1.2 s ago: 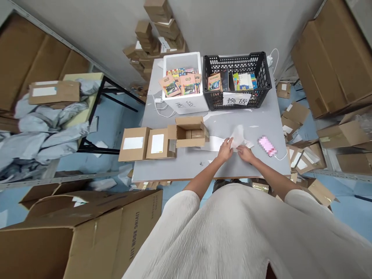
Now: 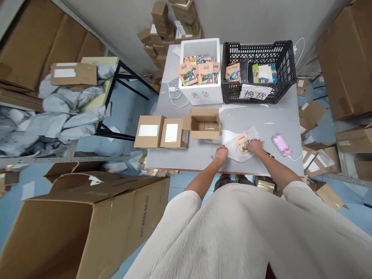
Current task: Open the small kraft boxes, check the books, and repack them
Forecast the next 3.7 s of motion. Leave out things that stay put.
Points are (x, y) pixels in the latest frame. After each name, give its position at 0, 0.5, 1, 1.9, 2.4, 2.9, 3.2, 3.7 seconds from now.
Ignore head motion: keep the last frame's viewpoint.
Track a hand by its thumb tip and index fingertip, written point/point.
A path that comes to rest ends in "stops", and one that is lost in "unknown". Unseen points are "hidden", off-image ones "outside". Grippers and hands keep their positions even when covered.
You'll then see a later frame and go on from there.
translucent white wrapping bag: (237, 148) (239, 151) (242, 150) (235, 148) (228, 134) (206, 123) stops
left hand: (228, 154)/(227, 152) (237, 156)/(235, 150) (235, 152)/(237, 150) (227, 147)/(229, 146) (221, 136)/(223, 134) (201, 127)/(204, 123) (202, 127)/(205, 126) (200, 133)/(204, 130)
right hand: (247, 145)/(250, 145) (248, 147)/(250, 141) (247, 146)/(249, 141) (245, 144)/(242, 136) (230, 131)/(233, 130) unknown

